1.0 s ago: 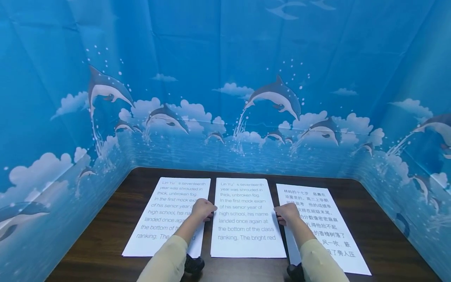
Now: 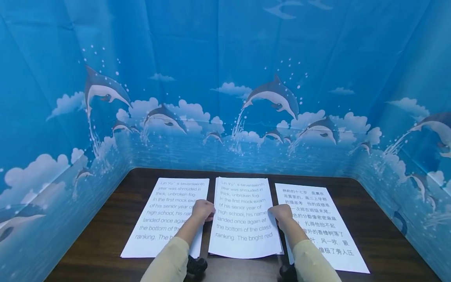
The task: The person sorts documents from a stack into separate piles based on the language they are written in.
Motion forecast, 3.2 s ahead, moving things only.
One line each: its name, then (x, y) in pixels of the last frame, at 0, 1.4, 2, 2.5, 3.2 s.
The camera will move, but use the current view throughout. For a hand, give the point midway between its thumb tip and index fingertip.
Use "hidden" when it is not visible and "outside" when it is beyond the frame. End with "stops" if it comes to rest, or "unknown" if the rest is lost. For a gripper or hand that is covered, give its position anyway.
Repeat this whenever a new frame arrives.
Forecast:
white sheet with English text: (245, 215) (248, 199) (233, 189) (212, 187) (186, 195)
left hand: (208, 210) (212, 197) (197, 186) (175, 186) (149, 191)
right hand: (267, 212) (273, 198) (257, 188) (237, 187) (213, 195)

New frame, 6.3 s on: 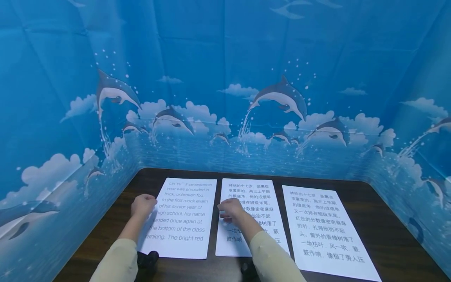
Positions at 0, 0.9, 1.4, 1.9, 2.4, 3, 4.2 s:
right hand: (215, 207) (239, 196) (257, 196) (273, 205) (278, 209) (279, 208) (281, 201)

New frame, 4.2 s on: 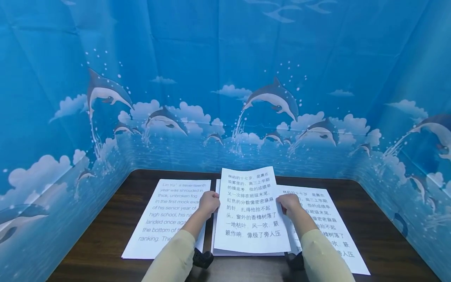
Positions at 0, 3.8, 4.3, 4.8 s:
white sheet with Chinese text: (250, 208) (314, 228) stops
left hand: (214, 200) (277, 218) (278, 216) (271, 208)

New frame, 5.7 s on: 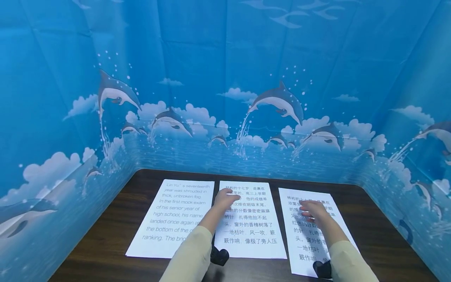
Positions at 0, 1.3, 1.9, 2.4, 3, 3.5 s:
white sheet with Chinese text: (248, 219) (248, 219) (247, 221) (247, 220) (248, 212) (258, 205)
left hand: (231, 194) (214, 206) (214, 209) (214, 210) (215, 204) (224, 196)
right hand: (298, 204) (273, 209) (270, 216) (270, 213) (273, 207) (283, 201)

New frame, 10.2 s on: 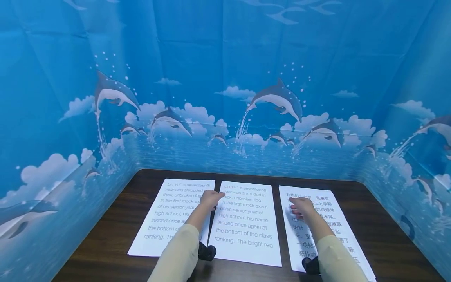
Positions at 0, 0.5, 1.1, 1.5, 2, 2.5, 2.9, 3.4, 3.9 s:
white sheet with English text: (246, 221) (246, 221) (246, 221) (248, 224) (248, 225) (246, 216) (238, 209) (224, 207) (209, 207)
left hand: (216, 196) (211, 200) (210, 203) (212, 208) (213, 211) (209, 204) (203, 197) (190, 193) (175, 192)
right hand: (288, 202) (279, 208) (275, 210) (273, 214) (271, 214) (268, 206) (260, 200) (247, 197) (233, 199)

